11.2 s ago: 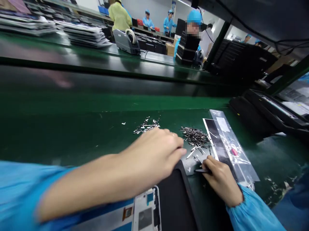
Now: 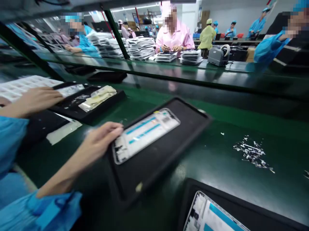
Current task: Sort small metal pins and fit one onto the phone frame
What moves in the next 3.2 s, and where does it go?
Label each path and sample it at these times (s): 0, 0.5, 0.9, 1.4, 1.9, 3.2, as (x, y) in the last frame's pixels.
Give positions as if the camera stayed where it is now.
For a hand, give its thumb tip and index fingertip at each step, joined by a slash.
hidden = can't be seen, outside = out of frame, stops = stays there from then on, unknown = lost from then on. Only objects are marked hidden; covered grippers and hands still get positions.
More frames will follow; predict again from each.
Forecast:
black tray with phone frame: (157, 148) outside stops

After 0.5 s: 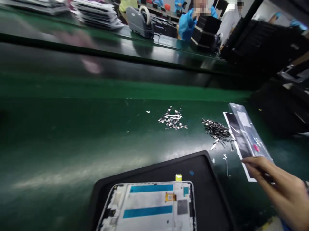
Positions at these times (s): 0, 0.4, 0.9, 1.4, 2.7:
black tweezers: (267, 176) (244, 174) (243, 188) (275, 185) (239, 178)
thin metal pin: hidden hidden hidden (239, 183) (203, 177)
right hand: (246, 170)/(241, 166) (232, 174)/(231, 169) (240, 177)/(232, 178) (246, 178)/(241, 188) (210, 179)/(205, 178)

